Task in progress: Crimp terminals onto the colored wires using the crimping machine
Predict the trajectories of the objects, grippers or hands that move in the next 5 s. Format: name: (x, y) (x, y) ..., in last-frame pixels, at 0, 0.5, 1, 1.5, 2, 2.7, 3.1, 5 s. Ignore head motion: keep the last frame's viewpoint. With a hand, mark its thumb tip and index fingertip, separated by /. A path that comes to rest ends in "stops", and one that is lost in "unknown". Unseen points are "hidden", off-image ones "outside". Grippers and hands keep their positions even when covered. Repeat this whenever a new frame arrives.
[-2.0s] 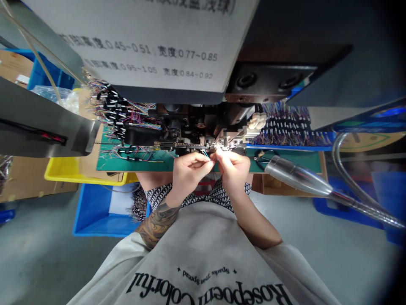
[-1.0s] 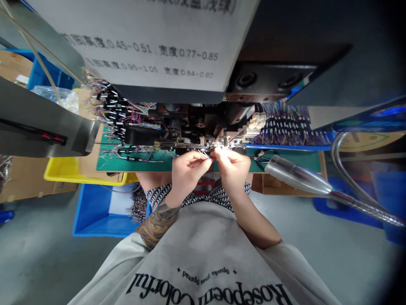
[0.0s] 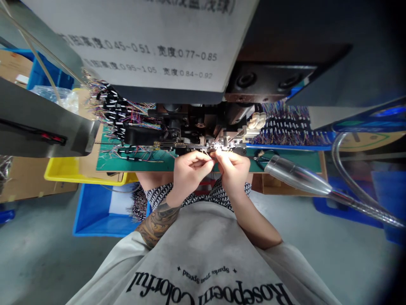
multicolored wire bundle with black sleeve: (209, 155) (211, 155) (209, 156) (209, 153) (211, 156) (210, 157) (212, 158) (255, 124)
left hand: (215, 161)/(212, 163) (215, 160)/(212, 162) (215, 161)/(211, 163) (212, 158)/(210, 160) (217, 164)/(213, 164) (216, 163)/(213, 163) (216, 164)/(212, 162) (139, 160)/(138, 157)
right hand: (217, 151)/(211, 158) (216, 150)/(211, 159) (214, 153)/(212, 166) (215, 149)/(211, 158) (216, 151)/(213, 160) (215, 153)/(212, 161) (217, 149)/(213, 156) (259, 119)/(266, 120)

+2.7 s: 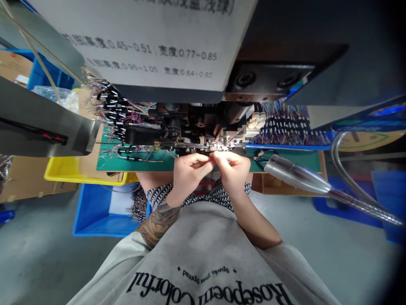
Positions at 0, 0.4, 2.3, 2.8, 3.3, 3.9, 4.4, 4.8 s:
multicolored wire bundle with black sleeve: (210, 157) (212, 157) (254, 124) (254, 124) hidden hidden hidden hidden
multicolored wire bundle with black sleeve: hidden hidden (140, 156) (141, 156) (139, 164) (212, 182) (209, 160) (207, 157)
left hand: (216, 163)/(213, 163) (216, 164)/(212, 162) (139, 160)/(138, 157) (138, 162)/(139, 157) (136, 167)/(138, 166) (212, 180)/(211, 179) (211, 167)/(211, 165) (211, 165)/(207, 164)
right hand: (215, 153)/(212, 161) (217, 148)/(213, 156) (259, 119)/(266, 120) (259, 123)/(264, 123) unknown

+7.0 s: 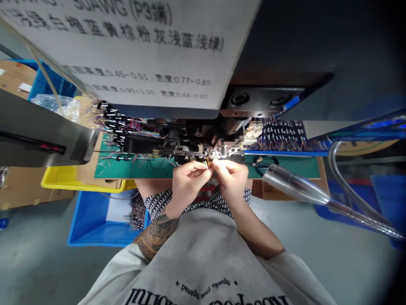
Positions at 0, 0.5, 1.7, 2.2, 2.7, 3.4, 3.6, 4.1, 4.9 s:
right hand: (213, 160)/(210, 172) (211, 160)/(207, 167) (216, 161)/(211, 168) (212, 160)/(208, 164) (214, 156)/(213, 170) (215, 160)/(212, 169) (215, 157)/(212, 168) (215, 160)/(212, 173) (215, 157)/(218, 175)

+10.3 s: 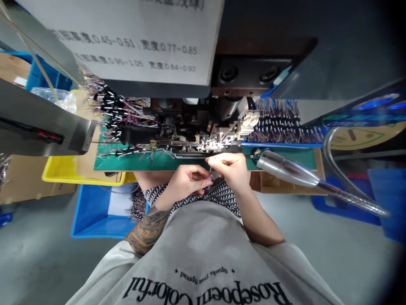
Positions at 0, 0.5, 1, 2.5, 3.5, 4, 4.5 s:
multicolored wire bundle with black sleeve: (211, 175) (206, 167) (209, 171) (203, 155) stops
left hand: (213, 181)/(210, 177) (209, 172)/(206, 170) (206, 170)/(208, 171) (207, 158)/(204, 159) (205, 157)/(202, 159) (208, 159)/(206, 160) (209, 160)/(206, 159)
right hand: (207, 160)/(207, 164) (205, 166)/(205, 163) (209, 158)/(210, 160) (212, 147)/(205, 155) (211, 146)/(208, 160) (206, 154)/(202, 155) (216, 147)/(210, 156)

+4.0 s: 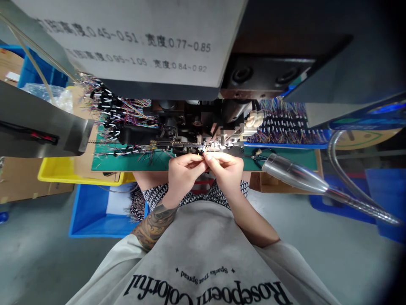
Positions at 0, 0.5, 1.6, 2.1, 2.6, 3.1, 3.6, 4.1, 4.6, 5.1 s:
right hand: (207, 155)/(203, 156) (218, 149)/(212, 157) (214, 149)/(207, 158) (210, 153)/(204, 156) (213, 148)/(209, 158) (211, 154)/(206, 156) (214, 152)/(210, 160) (214, 148)/(212, 161) (210, 153)/(206, 156) (215, 148)/(210, 159)

